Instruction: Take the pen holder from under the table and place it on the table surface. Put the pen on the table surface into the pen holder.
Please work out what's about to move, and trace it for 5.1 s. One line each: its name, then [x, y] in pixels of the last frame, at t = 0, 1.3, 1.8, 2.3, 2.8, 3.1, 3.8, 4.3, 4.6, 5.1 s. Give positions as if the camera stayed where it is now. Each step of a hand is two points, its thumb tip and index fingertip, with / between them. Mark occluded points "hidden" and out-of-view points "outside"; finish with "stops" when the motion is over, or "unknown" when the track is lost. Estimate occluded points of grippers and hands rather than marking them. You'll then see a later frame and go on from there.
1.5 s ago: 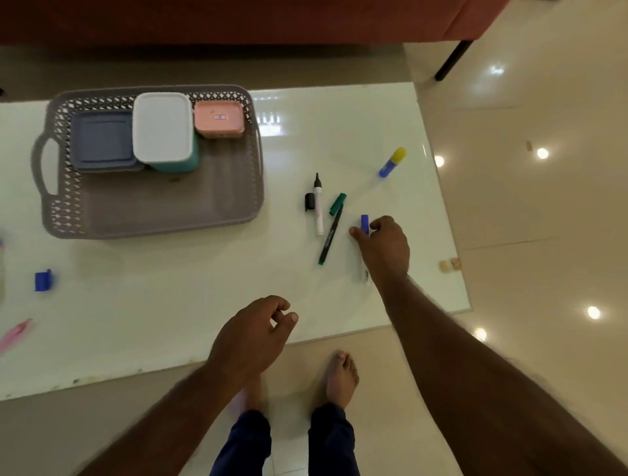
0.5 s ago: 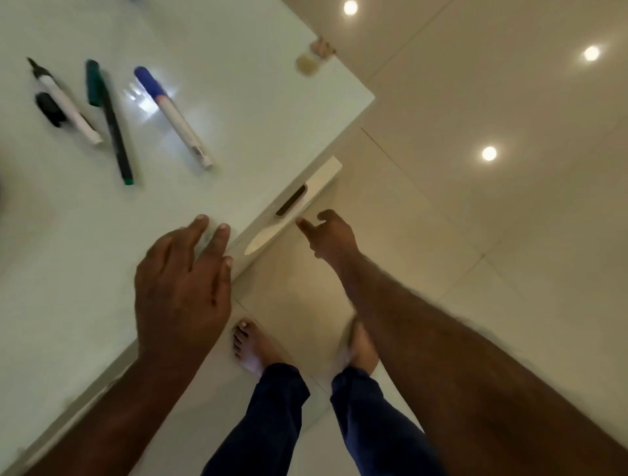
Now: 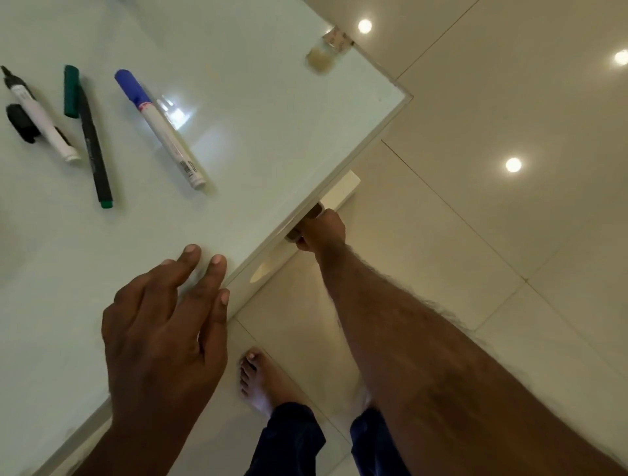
pink compartment pen holder: [305, 222] outside outside outside outside stops
white marker with blue top: [160, 129] [160, 129] [160, 129] [160, 129] [160, 129] [162, 146] outside outside outside outside
left hand: [219, 293]/[212, 260] outside outside outside outside outside [29, 411]/outside stops
right hand: [299, 219]/[303, 220] outside outside outside [48, 79]/[101, 62] [119, 112]/[136, 93] unknown

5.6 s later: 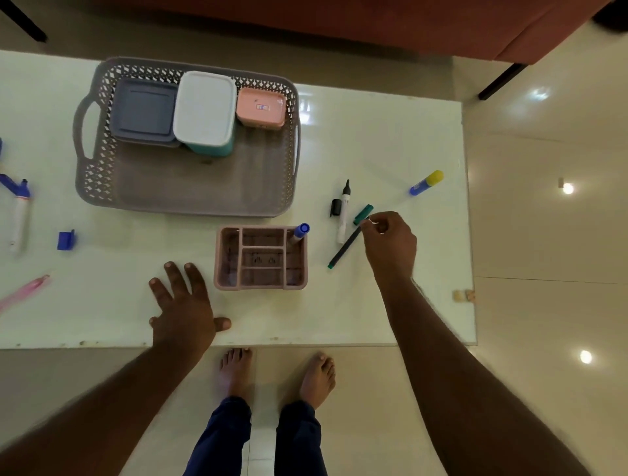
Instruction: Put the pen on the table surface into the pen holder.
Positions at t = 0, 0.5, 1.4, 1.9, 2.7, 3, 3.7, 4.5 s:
white marker with black tip: [343, 212] [343, 212] [335, 206] [327, 225] [313, 261] [328, 276] [323, 272] [334, 259]
black marker cap: [336, 207] [340, 204] [348, 199] [345, 236] [387, 231] [391, 220] [360, 239] [358, 247]
left hand: [231, 319]/[189, 263] [233, 318]/[189, 263] [232, 317]/[188, 264] [286, 256]/[274, 218] [303, 286]/[311, 265] [318, 292]/[325, 271] [323, 277]/[327, 259] [250, 264]/[237, 245]
right hand: [368, 219]/[371, 219] [325, 201]/[337, 192] [337, 199]/[338, 202] [340, 216]/[329, 210] [391, 233]/[382, 212] [393, 224]/[392, 204] [367, 236]/[366, 214] [340, 255]/[358, 233]

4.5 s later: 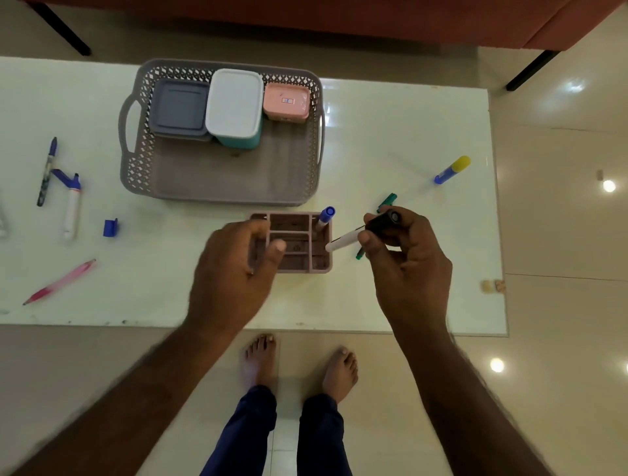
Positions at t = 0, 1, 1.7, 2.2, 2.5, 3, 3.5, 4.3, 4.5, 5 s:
white marker with black tip: [359, 234] [316, 252] stops
black marker cap: [384, 221] [319, 269] stops
thin black pen with green end: [361, 252] [361, 252] [361, 252] [415, 211] [412, 186] [413, 154] [452, 138] [353, 178] [352, 185] [333, 198]
green pen cap: [388, 201] [388, 201] [388, 201] [388, 201] [388, 201] [374, 187] [337, 198] [285, 158] [288, 163] [308, 182]
left hand: [278, 242]/[265, 226] [262, 246]/[236, 220] [262, 237]/[233, 218] [261, 236]/[233, 220] [272, 234]/[248, 216] [304, 209]/[298, 193] [347, 204]/[350, 186] [287, 162]/[287, 136] [288, 164]/[292, 144] [307, 181]/[313, 153]
right hand: [365, 233]/[383, 211] [324, 260]/[345, 225] [362, 227]/[389, 229] [399, 229]/[395, 226] [379, 196]/[396, 202] [373, 190]/[376, 174] [359, 193]/[358, 190] [347, 228]/[339, 217] [340, 225]/[332, 216] [326, 206]/[319, 223]

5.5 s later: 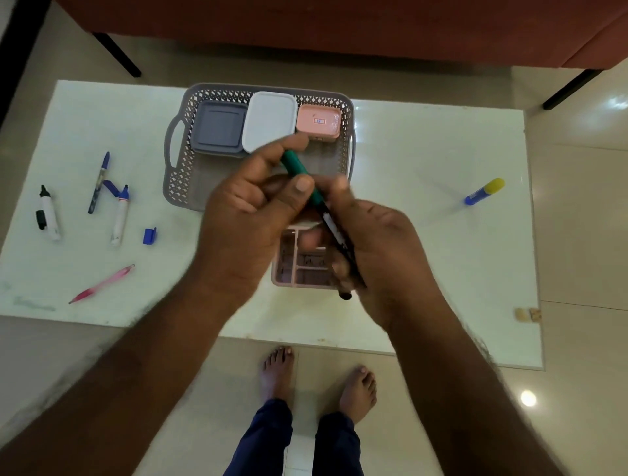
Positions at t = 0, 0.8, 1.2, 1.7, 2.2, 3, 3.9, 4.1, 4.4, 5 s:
thin black pen with green end: [332, 224] [301, 233] stops
green pen cap: [299, 173] [295, 215] [298, 219] [303, 221] stops
blue and yellow glue stick: [485, 191] [485, 191] [485, 191] [485, 191] [485, 191] [485, 191] [373, 248] [322, 261] [315, 256] [317, 256]
left hand: [303, 181]/[304, 141] [300, 222]/[300, 211] [304, 225]/[302, 212] [305, 229]/[304, 213] [304, 236]/[302, 212] [260, 236]/[262, 228] [277, 304]/[237, 253] stops
right hand: [339, 179]/[307, 214] [473, 253]/[445, 265] [486, 258]/[457, 269] [487, 261]/[459, 272] [485, 261]/[457, 272] [476, 198]/[513, 197] [356, 251]/[369, 233] [321, 271]/[315, 250] [314, 256]/[310, 243] [309, 258]/[304, 241]

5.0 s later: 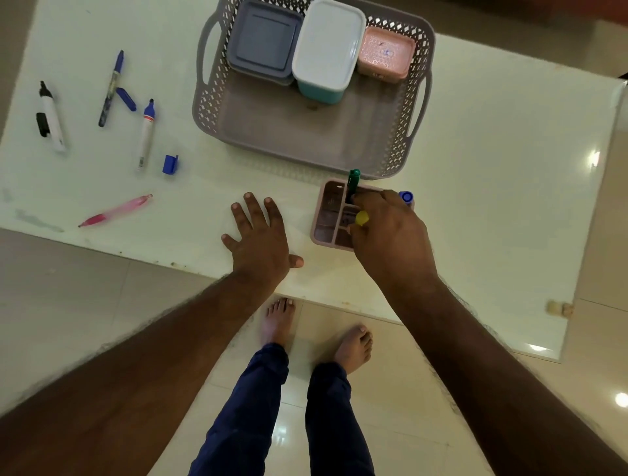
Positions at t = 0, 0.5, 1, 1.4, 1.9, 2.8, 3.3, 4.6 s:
white marker with blue top: [146, 134] [146, 134] [146, 134] [146, 134] [151, 126] [182, 188] [239, 210] [382, 191]
blue marker cap: [171, 165] [171, 165] [171, 165] [171, 165] [191, 167] [254, 172] [291, 198] [402, 177]
left hand: [304, 258]/[267, 199] [303, 258]/[265, 198] [304, 259]/[266, 198] [223, 228]/[219, 214] [158, 130]/[144, 129] [189, 203]/[195, 198] [239, 218]/[243, 210] [249, 255]/[233, 234]
right hand: [359, 221]/[355, 200] [364, 235]/[365, 214] [340, 249]/[342, 247] [216, 223]/[213, 227] [163, 174]/[168, 160] [263, 175]/[260, 145] [302, 199]/[303, 174] [394, 186]/[398, 165]

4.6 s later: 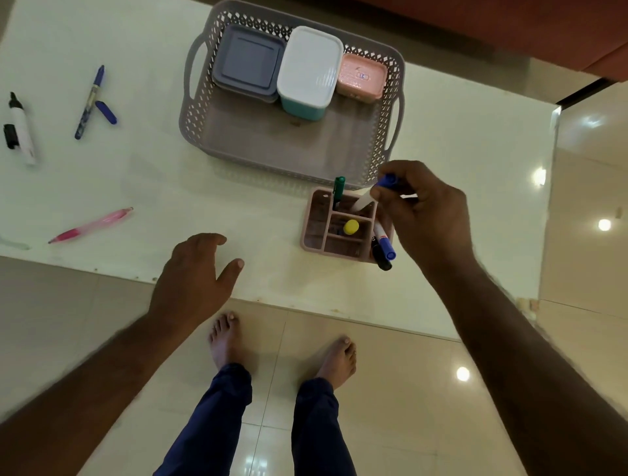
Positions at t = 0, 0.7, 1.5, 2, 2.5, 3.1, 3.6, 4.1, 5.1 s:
white marker with blue top: [384, 240] [384, 240] [384, 240] hidden hidden [402, 191] [397, 191] [396, 190] [347, 187]
white marker with black tip: [377, 247] [377, 247] [377, 247] hidden hidden [396, 204] [390, 206] [389, 202] [344, 202]
black marker cap: [382, 258] [382, 258] [382, 258] [392, 232] [402, 203] [400, 206] [393, 208] [395, 206] [353, 203]
white marker with blue top: [371, 194] [368, 196] [467, 253] [464, 284] [412, 236] [401, 212] stops
blue marker cap: [389, 182] [383, 183] [511, 257] [499, 293] [433, 236] [409, 214] [404, 212] [406, 206] hidden
left hand: [238, 264]/[221, 244] [243, 285]/[226, 247] [339, 313]/[328, 286] [398, 238]/[398, 233] [411, 210]/[415, 178] [389, 198]/[401, 160] [384, 202]/[390, 172] [380, 206]/[387, 170] [50, 201]/[43, 195]
right hand: [381, 190]/[384, 171] [373, 190]/[377, 167] [494, 252]/[518, 236] [486, 287]/[504, 272] [428, 236]/[440, 213] [403, 214]/[409, 199] [405, 220]/[409, 185] [395, 218]/[434, 183] [147, 242]/[148, 228]

